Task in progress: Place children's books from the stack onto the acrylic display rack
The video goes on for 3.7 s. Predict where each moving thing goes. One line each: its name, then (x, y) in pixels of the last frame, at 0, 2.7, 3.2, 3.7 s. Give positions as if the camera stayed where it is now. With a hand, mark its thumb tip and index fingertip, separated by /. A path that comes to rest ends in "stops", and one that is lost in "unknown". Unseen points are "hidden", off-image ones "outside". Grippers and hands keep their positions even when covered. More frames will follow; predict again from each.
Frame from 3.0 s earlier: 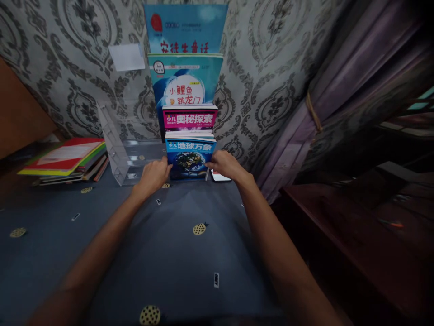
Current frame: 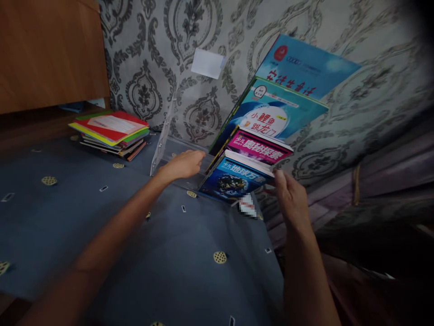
left hand: (196, 163)/(203, 161) (218, 177)/(223, 159) (218, 178)/(222, 159) (213, 170)/(218, 156)

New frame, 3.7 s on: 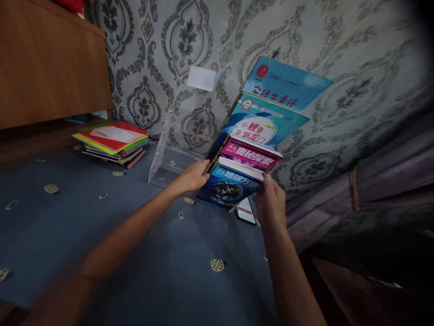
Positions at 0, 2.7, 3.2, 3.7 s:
left hand: (208, 176)/(214, 163) (212, 180)/(220, 159) (212, 181)/(222, 159) (214, 183)/(217, 159)
right hand: (266, 174)/(253, 172) (260, 186)/(247, 184) unknown

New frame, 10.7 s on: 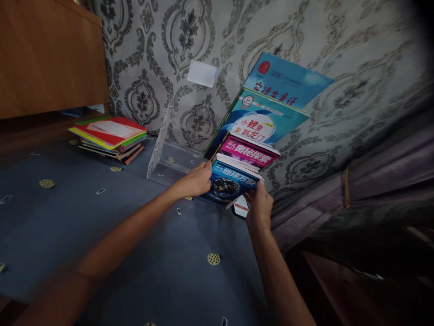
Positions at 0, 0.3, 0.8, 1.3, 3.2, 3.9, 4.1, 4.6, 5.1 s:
red book with pale pink text panel: (112, 129) (112, 129) (112, 129) (112, 129) (114, 128) (101, 209) (119, 222) (117, 215) (120, 217)
left hand: (207, 180)/(217, 166) (201, 170)/(213, 156) (195, 162)/(208, 146) (188, 153)/(199, 143) (110, 140)/(112, 140) (139, 198)/(145, 187) (159, 207)/(163, 198) (101, 187)/(98, 179) (131, 220)/(139, 201)
right hand: (260, 178)/(247, 183) (264, 177)/(252, 182) (274, 178)/(259, 182) (272, 177)/(260, 177) (176, 243)/(168, 247) (174, 242)/(168, 249) (174, 242)/(168, 248) (174, 241)/(168, 244) (174, 240)/(167, 243)

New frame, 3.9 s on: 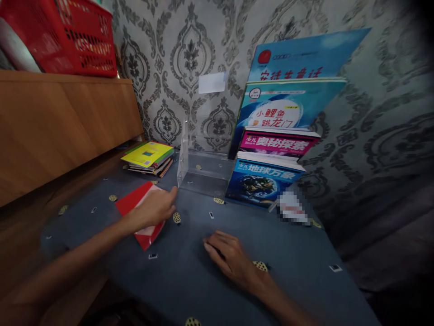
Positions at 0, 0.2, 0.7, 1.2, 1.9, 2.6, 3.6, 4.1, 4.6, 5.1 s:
red book with pale pink text panel: (144, 213) (156, 222) (157, 222) (157, 221) (151, 213) (218, 250) (252, 273) (260, 275) (258, 263) (254, 256)
left hand: (172, 205)/(176, 195) (189, 212)/(193, 204) (145, 199)/(143, 193) (169, 226)/(174, 209) (147, 202)/(143, 194) (200, 234)/(197, 221) (224, 238)/(223, 233) (225, 238)/(223, 233) (241, 300)/(260, 272) (229, 239)/(234, 226)
right hand: (206, 244)/(203, 252) (206, 244)/(203, 251) (206, 243)/(202, 248) (206, 243)/(201, 246) (231, 224)/(226, 233) (228, 248)/(226, 255) (237, 245)/(229, 233) (287, 265)/(275, 244) (284, 257)/(274, 236) (277, 242)/(266, 225)

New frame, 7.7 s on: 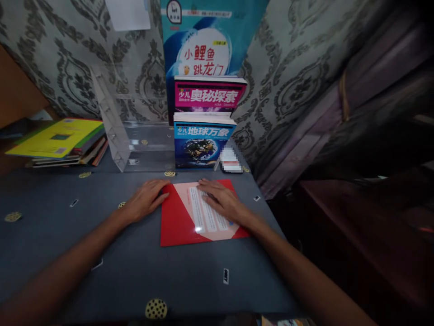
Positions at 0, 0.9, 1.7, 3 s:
red book with pale pink text panel: (202, 211) (206, 212) (192, 220) (191, 217)
left hand: (169, 194)/(172, 185) (186, 240)/(197, 221) (175, 202)/(179, 196) (173, 203)/(177, 196)
right hand: (202, 197)/(193, 187) (226, 189)/(222, 185) (200, 211)/(194, 210) (209, 208)/(205, 188)

